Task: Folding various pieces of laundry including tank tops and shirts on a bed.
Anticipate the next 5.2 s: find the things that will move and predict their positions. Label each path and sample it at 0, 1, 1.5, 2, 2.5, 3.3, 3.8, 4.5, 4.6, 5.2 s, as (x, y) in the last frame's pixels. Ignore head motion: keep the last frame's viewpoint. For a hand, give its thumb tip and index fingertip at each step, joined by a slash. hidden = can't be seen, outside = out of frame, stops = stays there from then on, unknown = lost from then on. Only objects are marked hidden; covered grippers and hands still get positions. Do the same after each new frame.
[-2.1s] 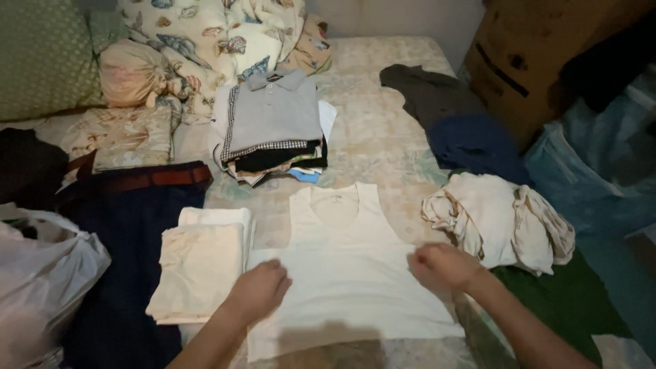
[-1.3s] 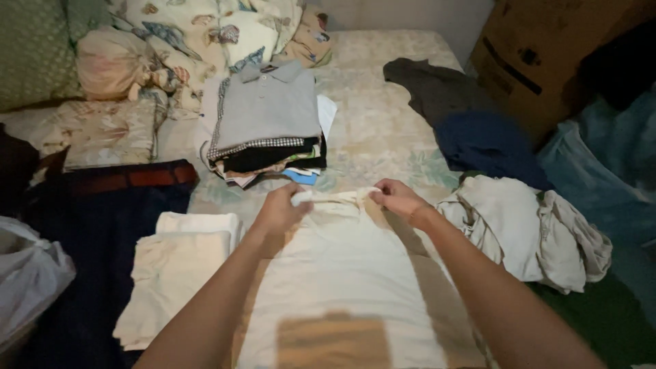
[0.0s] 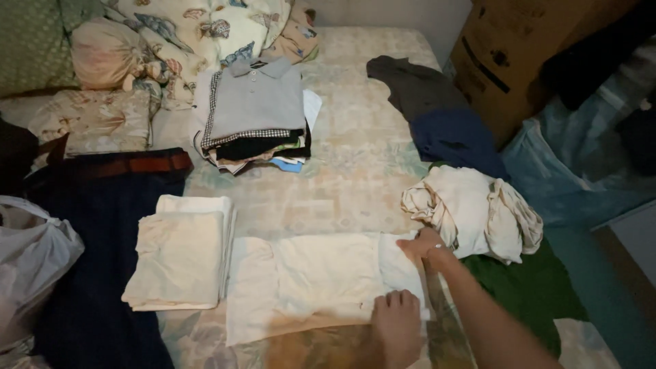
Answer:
white tank top: (326, 284) (290, 281) (292, 283) (294, 285) (300, 283) (295, 286) (320, 272) (330, 280) (331, 281) (208, 243)
left hand: (417, 337)/(410, 304) (287, 322)/(290, 333) (284, 319)/(279, 328) (291, 321)/(273, 312) (351, 321)/(350, 312) (266, 335)/(231, 329) unknown
right hand: (399, 240)/(414, 238) (272, 240)/(282, 239) (295, 247)/(299, 236) (299, 247)/(301, 227) (340, 241)/(341, 232) (269, 255)/(268, 234) (312, 236)/(310, 231) (317, 250)/(309, 230) (322, 245)/(320, 227) (215, 210)/(221, 192)

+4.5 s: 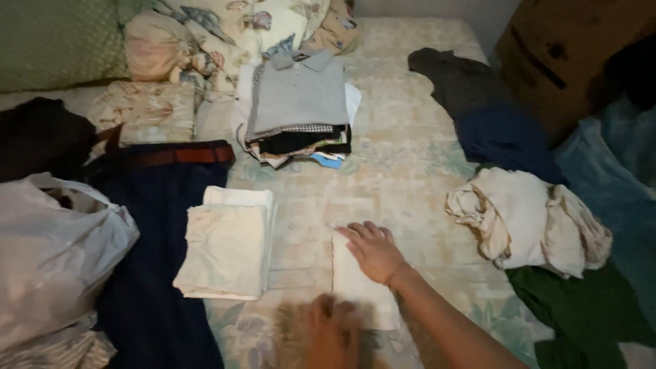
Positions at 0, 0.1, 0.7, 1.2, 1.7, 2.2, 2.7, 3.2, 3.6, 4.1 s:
white tank top: (363, 282) (364, 282) (252, 237) (243, 242) (239, 240) (225, 235) stops
white tank top with yellowed armholes: (578, 231) (578, 231) (578, 231) (578, 231) (578, 231) (578, 231) (578, 231) (579, 235) (640, 235) (516, 210)
left hand: (368, 323)/(349, 301) (358, 310)/(332, 290) (247, 277)/(237, 255) (213, 257)/(194, 242) (265, 273)/(233, 235) (271, 261)/(248, 232) (438, 223)/(436, 195) (553, 256)/(550, 237) (600, 251)/(569, 219) (452, 167)/(451, 169)
right hand: (348, 249)/(340, 229) (354, 244)/(351, 226) (250, 206)/(255, 187) (223, 197)/(229, 171) (213, 228)/(211, 200) (225, 216)/(225, 184) (484, 200)/(494, 176) (604, 242)/(608, 238) outside (636, 177)/(588, 188)

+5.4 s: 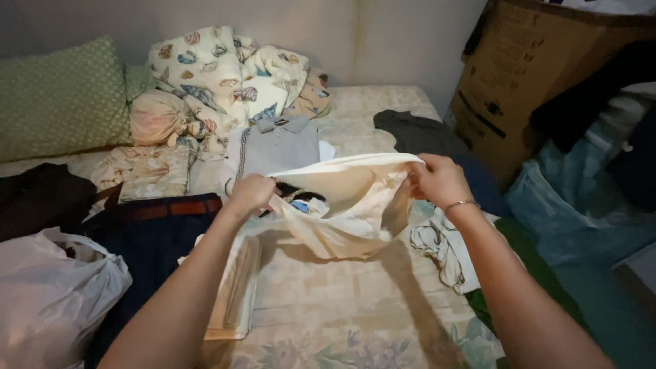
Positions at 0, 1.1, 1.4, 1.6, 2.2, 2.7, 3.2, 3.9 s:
white tank top with yellowed armholes: (346, 205) (329, 194) (338, 163) (342, 136) (348, 188) (345, 205) (338, 263) (341, 254)
left hand: (270, 191)/(265, 186) (277, 101)/(285, 107) (262, 85)/(258, 69) (263, 53)/(233, 3) (260, 46)/(249, 3) (287, 130)/(262, 82) (300, 274)/(304, 266) (279, 268)/(289, 263)
right hand: (410, 162)/(407, 168) (399, 149)/(396, 120) (418, 96)/(422, 56) (439, 60)/(451, 10) (461, 54)/(462, 7) (420, 127)/(416, 93) (396, 268)/(392, 258) (419, 256)/(412, 255)

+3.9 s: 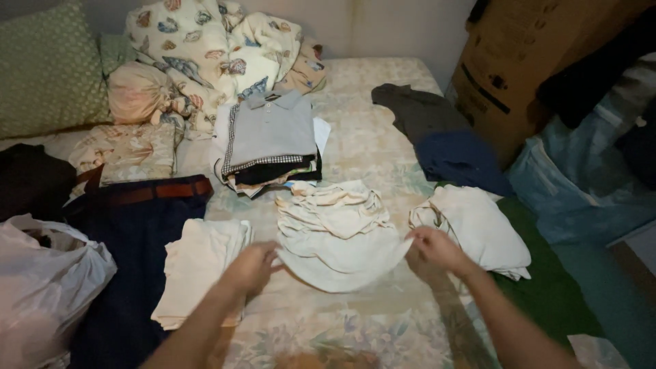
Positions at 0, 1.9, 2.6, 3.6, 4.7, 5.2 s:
white tank top with yellowed armholes: (336, 236) hidden (336, 256) (342, 269) stops

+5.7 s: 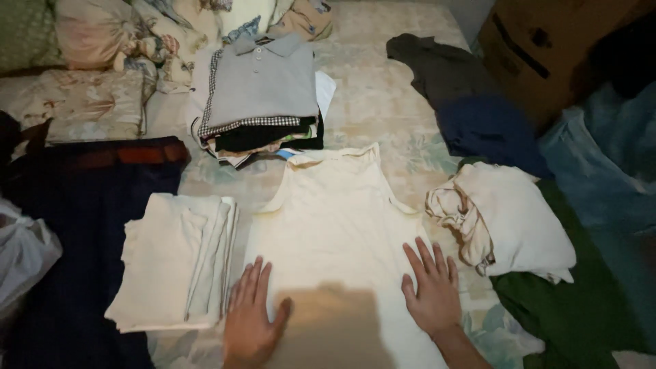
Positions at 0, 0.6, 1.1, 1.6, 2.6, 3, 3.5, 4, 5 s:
white tank top with yellowed armholes: (336, 261) (336, 261) (336, 261) (336, 271) (334, 285) (334, 285) (333, 259) (332, 251) (342, 293)
left hand: (287, 299)/(264, 261) (288, 301)/(274, 266) (281, 283)/(269, 251) outside unknown
right hand: (405, 276)/(407, 244) (404, 282)/(405, 251) (397, 273)/(402, 239) outside outside (382, 205)/(384, 188) (373, 170)/(365, 163) (378, 159)/(374, 146) (440, 328)/(423, 311)

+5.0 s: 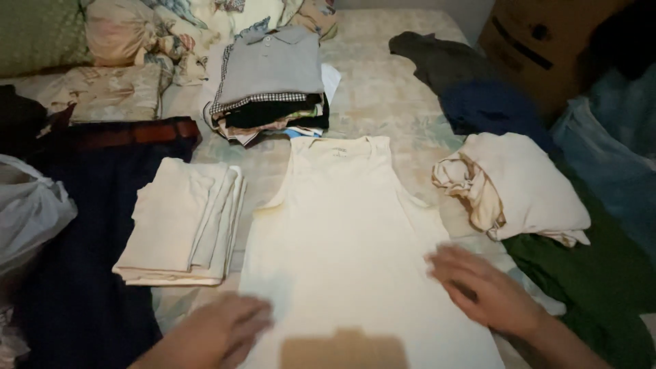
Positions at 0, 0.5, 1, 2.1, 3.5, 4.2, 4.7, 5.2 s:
white tank top with yellowed armholes: (351, 261) (352, 257) (353, 254) (349, 235) (354, 234) (351, 250) stops

